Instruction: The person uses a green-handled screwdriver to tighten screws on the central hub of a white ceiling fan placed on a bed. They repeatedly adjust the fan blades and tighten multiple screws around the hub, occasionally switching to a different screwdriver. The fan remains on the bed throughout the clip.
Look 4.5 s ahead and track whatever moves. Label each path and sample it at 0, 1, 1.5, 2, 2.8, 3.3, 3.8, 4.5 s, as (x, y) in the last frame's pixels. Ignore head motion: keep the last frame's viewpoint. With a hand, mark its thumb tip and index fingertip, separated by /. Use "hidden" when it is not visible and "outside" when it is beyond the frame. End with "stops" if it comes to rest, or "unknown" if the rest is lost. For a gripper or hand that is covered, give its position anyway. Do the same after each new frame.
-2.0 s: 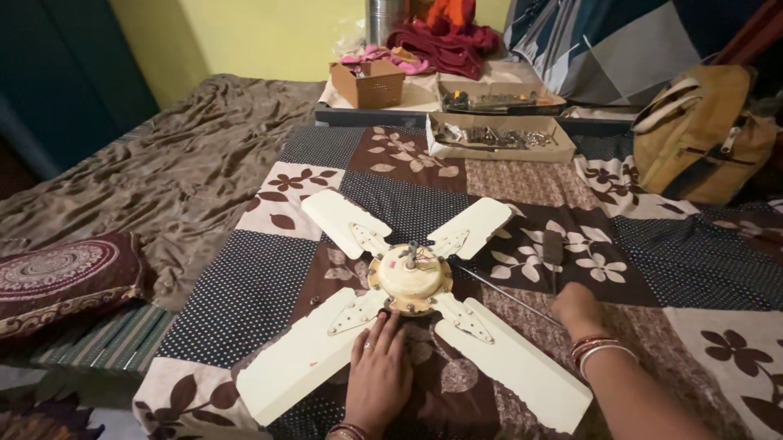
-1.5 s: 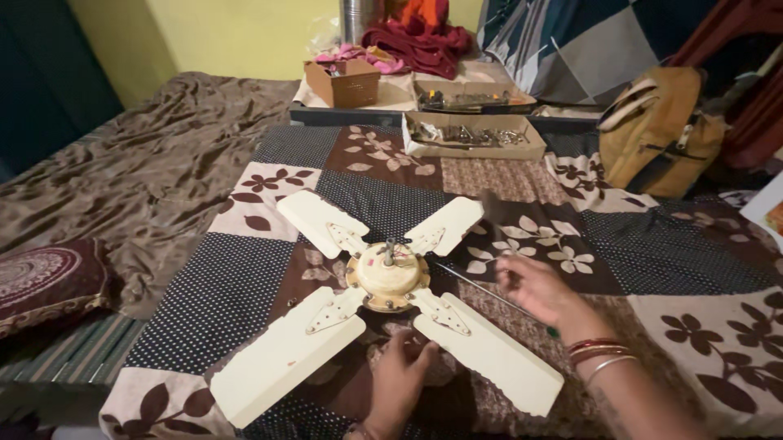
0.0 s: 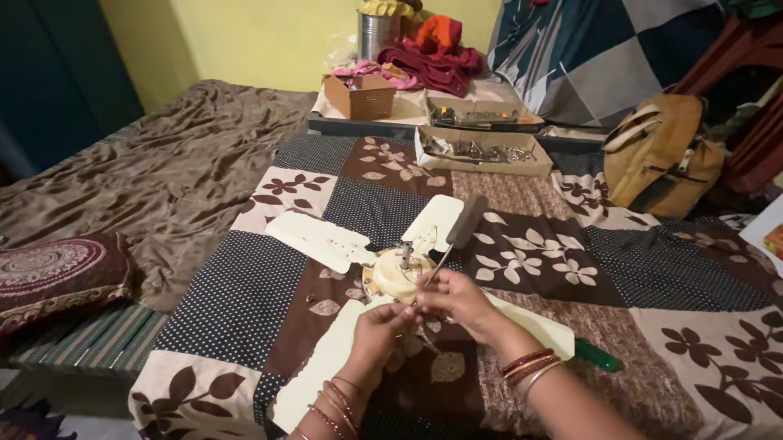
screwdriver with flat dark brown handle: (455, 240) (437, 283) (451, 281) (460, 269) (445, 277) (434, 287) stops
left hand: (409, 310)/(416, 317) (392, 306)/(401, 312) (385, 303)/(389, 300) (395, 337)/(395, 302) (403, 342)/(408, 308) (408, 352)/(409, 309) (405, 353)/(410, 314) (400, 357)/(413, 313)
right hand: (421, 293)/(418, 282) (442, 287)/(433, 274) (476, 302)/(472, 283) (479, 279)/(473, 259) (467, 275)/(454, 261) (450, 282)/(452, 264) (458, 289)/(461, 274) (461, 298)/(459, 283)

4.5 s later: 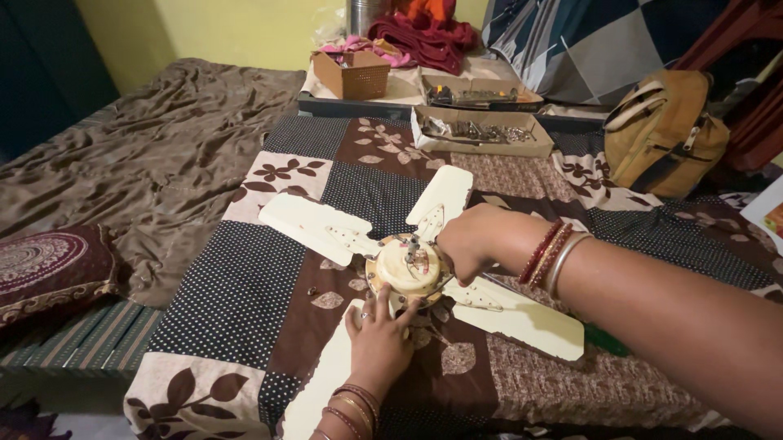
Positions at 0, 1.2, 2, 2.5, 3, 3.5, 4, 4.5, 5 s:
screwdriver with flat dark brown handle: (447, 273) hidden (453, 230) (466, 272) (460, 263) (455, 262) (445, 267) (435, 276) hidden
left hand: (406, 343)/(417, 298) (405, 343)/(419, 302) (404, 338)/(413, 304) (407, 341)/(410, 306) (421, 303)/(410, 304) (419, 309)/(415, 302) stops
right hand: (471, 283)/(467, 266) (456, 275)/(456, 272) (445, 268)/(455, 265) (493, 283)/(483, 258) (479, 271)/(472, 253) (471, 271)/(471, 254) (466, 273)/(462, 254) (446, 273)/(442, 259) (458, 267)/(452, 261)

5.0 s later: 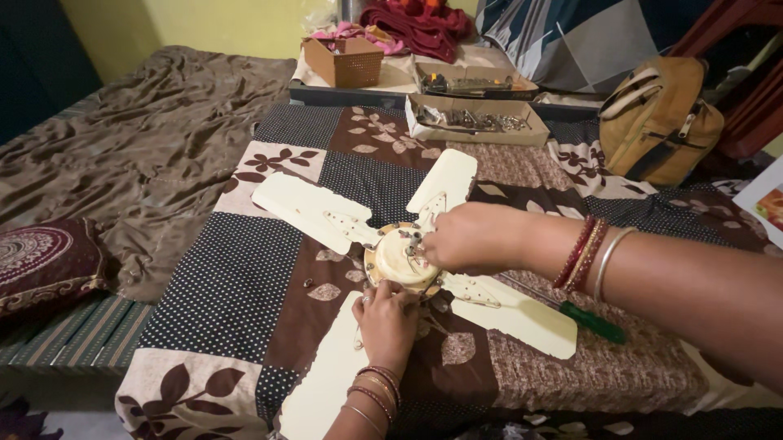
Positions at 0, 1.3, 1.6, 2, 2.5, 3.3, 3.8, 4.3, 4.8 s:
screwdriver with flat dark brown handle: hidden hidden (424, 266) (435, 263) (433, 256) (418, 272) (433, 243) (443, 240) (447, 238)
left hand: (413, 307)/(415, 301) (422, 300)/(416, 290) (417, 292)/(414, 290) (418, 289)/(414, 285) (417, 299)/(416, 289) (420, 301)/(415, 294) stops
right hand: (456, 261)/(450, 254) (431, 279)/(427, 274) (421, 256)/(420, 252) (414, 235)/(429, 221) (431, 234)/(439, 220) (418, 268)/(403, 252) (425, 241)/(439, 202) (444, 229)/(441, 198) (441, 232)/(450, 214)

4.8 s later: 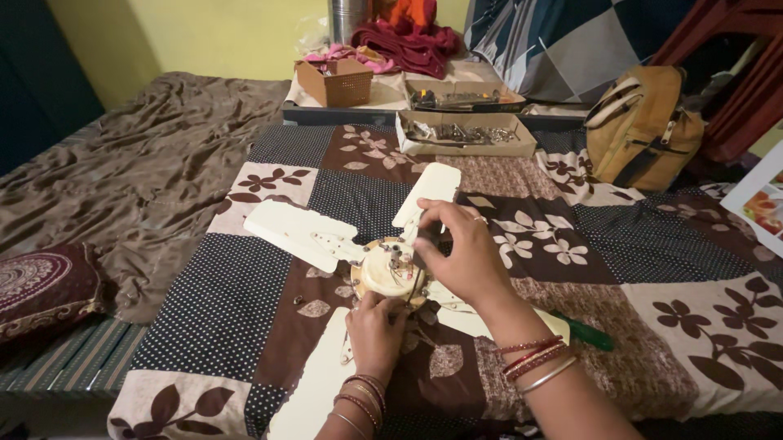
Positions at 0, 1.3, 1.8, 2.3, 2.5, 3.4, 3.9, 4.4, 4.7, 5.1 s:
screwdriver with flat dark brown handle: (426, 249) (421, 251) (414, 263) (418, 256) (422, 260) (419, 255) (422, 255) (426, 258) (425, 259) (459, 244)
right hand: (420, 243)/(427, 225) (420, 236)/(426, 218) (405, 250)/(407, 241) (435, 241)/(410, 223) (448, 236)/(414, 234) (436, 233)/(416, 223) (414, 233)/(428, 206) (443, 240)/(414, 214) (414, 241)/(411, 217) (464, 226)/(462, 211)

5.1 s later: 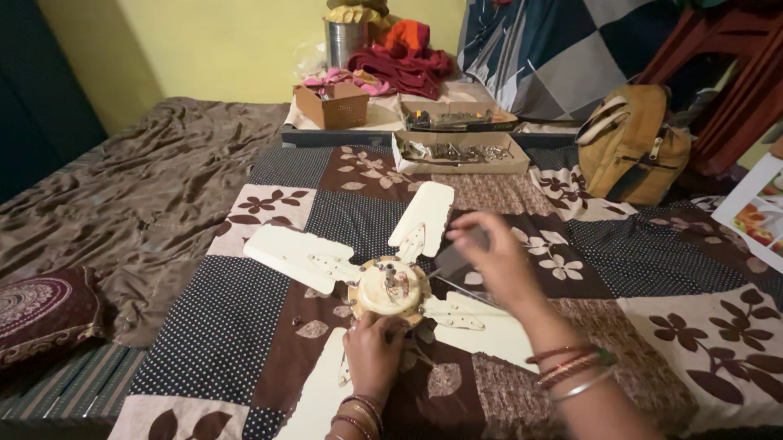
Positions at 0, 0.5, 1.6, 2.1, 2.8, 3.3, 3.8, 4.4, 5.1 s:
screwdriver with flat dark brown handle: (454, 260) (505, 301) (502, 308) stops
left hand: (402, 331)/(400, 325) (403, 330)/(400, 322) (403, 327)/(405, 319) (400, 318)/(396, 319) (402, 320)/(404, 318) (409, 317)/(402, 318) (397, 318)/(398, 322) (401, 322)/(409, 317) (423, 326)/(409, 317)
right hand: (458, 242)/(456, 228) (533, 288)/(529, 288) (422, 351)/(419, 344) (423, 354)/(419, 334) (420, 357)/(419, 346) stops

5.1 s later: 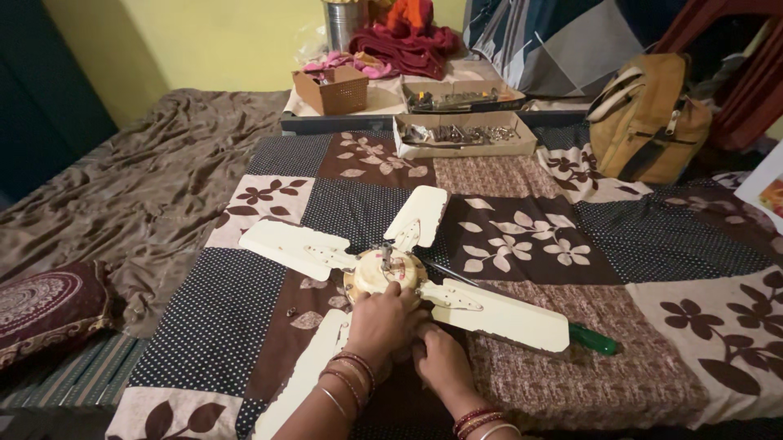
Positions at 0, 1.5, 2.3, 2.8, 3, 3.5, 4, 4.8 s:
left hand: (419, 313)/(406, 304) (288, 295)/(288, 290) (285, 313)/(278, 307) (340, 288)/(345, 285) (371, 311)/(376, 307) (367, 311)/(368, 302) (351, 302)/(355, 293) (402, 334)/(382, 302)
right hand: (418, 342)/(414, 333) (417, 339)/(414, 336) (418, 339)/(414, 336) (417, 333)/(416, 318) (417, 333)/(416, 317) (418, 314)/(416, 306) (433, 321)/(432, 316) (477, 319)/(489, 326)

